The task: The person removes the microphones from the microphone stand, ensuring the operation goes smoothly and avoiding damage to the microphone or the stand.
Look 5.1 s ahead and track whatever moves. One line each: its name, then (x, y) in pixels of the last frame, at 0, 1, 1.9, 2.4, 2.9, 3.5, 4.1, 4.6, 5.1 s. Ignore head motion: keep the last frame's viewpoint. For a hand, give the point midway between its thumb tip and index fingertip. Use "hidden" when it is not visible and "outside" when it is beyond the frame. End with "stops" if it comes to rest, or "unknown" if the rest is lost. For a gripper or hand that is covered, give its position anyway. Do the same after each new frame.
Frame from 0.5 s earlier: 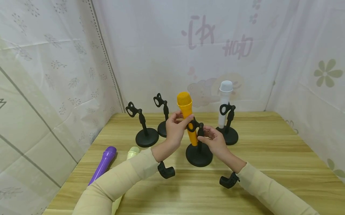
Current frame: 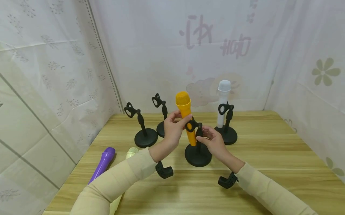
orange toy microphone: (188, 119) (188, 118) (187, 116) (186, 113) (185, 111) (184, 107) (183, 104) (180, 100) (179, 98)
left hand: (184, 114) (184, 111) (183, 109) (182, 106) (181, 104) (180, 100) (178, 97) (175, 91) (174, 90)

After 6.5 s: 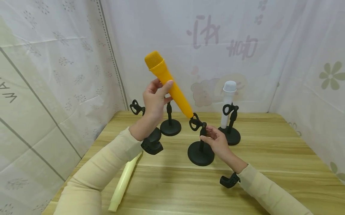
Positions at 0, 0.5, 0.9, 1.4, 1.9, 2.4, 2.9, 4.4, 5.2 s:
orange toy microphone: (171, 86) (166, 93) (166, 102) (168, 111) (171, 120) (167, 127) (165, 139) (158, 158) (155, 163)
black microphone stand: (202, 142) (202, 141) (202, 141) (202, 141) (203, 140) (203, 135) (203, 129) (202, 117) (200, 114)
left hand: (165, 80) (160, 86) (160, 93) (163, 103) (165, 110) (163, 117) (161, 128) (157, 145) (154, 149)
right hand: (198, 132) (198, 132) (198, 133) (198, 133) (199, 132) (200, 127) (200, 119) (198, 107) (197, 104)

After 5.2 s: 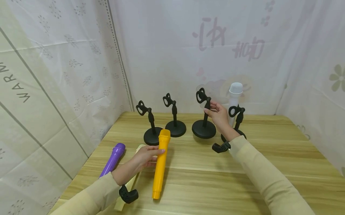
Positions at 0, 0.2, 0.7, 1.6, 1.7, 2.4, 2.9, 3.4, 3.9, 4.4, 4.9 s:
orange toy microphone: (161, 164) (160, 166) (159, 169) (158, 173) (158, 173) (158, 177) stops
black microphone stand: (206, 116) (205, 115) (204, 115) (201, 114) (201, 114) (198, 115) stops
left hand: (159, 150) (159, 152) (158, 157) (156, 159) (157, 159) (156, 163) stops
right hand: (202, 105) (201, 105) (200, 104) (198, 104) (197, 104) (194, 105) stops

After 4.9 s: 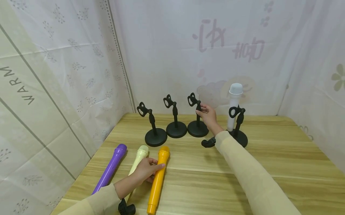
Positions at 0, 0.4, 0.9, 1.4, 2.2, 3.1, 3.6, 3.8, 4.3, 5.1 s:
left hand: (157, 166) (155, 165) (153, 160) (157, 151) (171, 140) (192, 130) (199, 124) (201, 122) (211, 116) (226, 104)
right hand: (194, 108) (194, 108) (196, 110) (197, 112) (203, 119) (214, 125) (225, 128) (230, 127) (241, 124) (238, 120)

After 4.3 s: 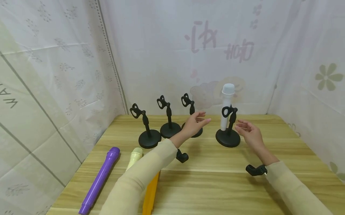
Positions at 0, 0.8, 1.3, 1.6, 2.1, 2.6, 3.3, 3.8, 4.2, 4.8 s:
white toy microphone: (226, 106) (226, 106) (226, 106) (226, 106) (225, 107) (226, 107) (223, 107) (219, 110) (217, 113) (215, 118)
black microphone stand: (230, 127) (230, 127) (230, 127) (230, 127) (230, 127) (230, 127) (229, 127) (226, 130) (223, 135) (222, 140)
left hand: (205, 116) (219, 104) (223, 100) (223, 100) (224, 100) (224, 100) (221, 100) (218, 103) (216, 106) (214, 111)
right hand: (234, 123) (231, 120) (230, 118) (229, 118) (229, 118) (228, 118) (226, 118) (222, 122) (220, 126) (218, 131)

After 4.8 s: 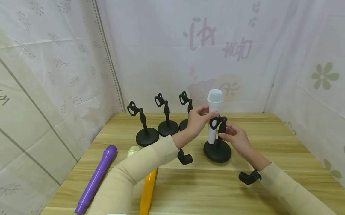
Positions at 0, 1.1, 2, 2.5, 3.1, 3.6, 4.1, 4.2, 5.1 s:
white toy microphone: (213, 116) (211, 126) (210, 130) (210, 130) (209, 129) (210, 130) (210, 129) (210, 130) (209, 124)
black microphone stand: (220, 139) (218, 148) (217, 151) stops
left hand: (212, 110) (210, 120) (208, 124) (208, 125) (208, 125) (208, 123) (208, 123) (208, 123) (206, 117)
right hand: (216, 129) (214, 139) (213, 143) (212, 144) (214, 142) stops

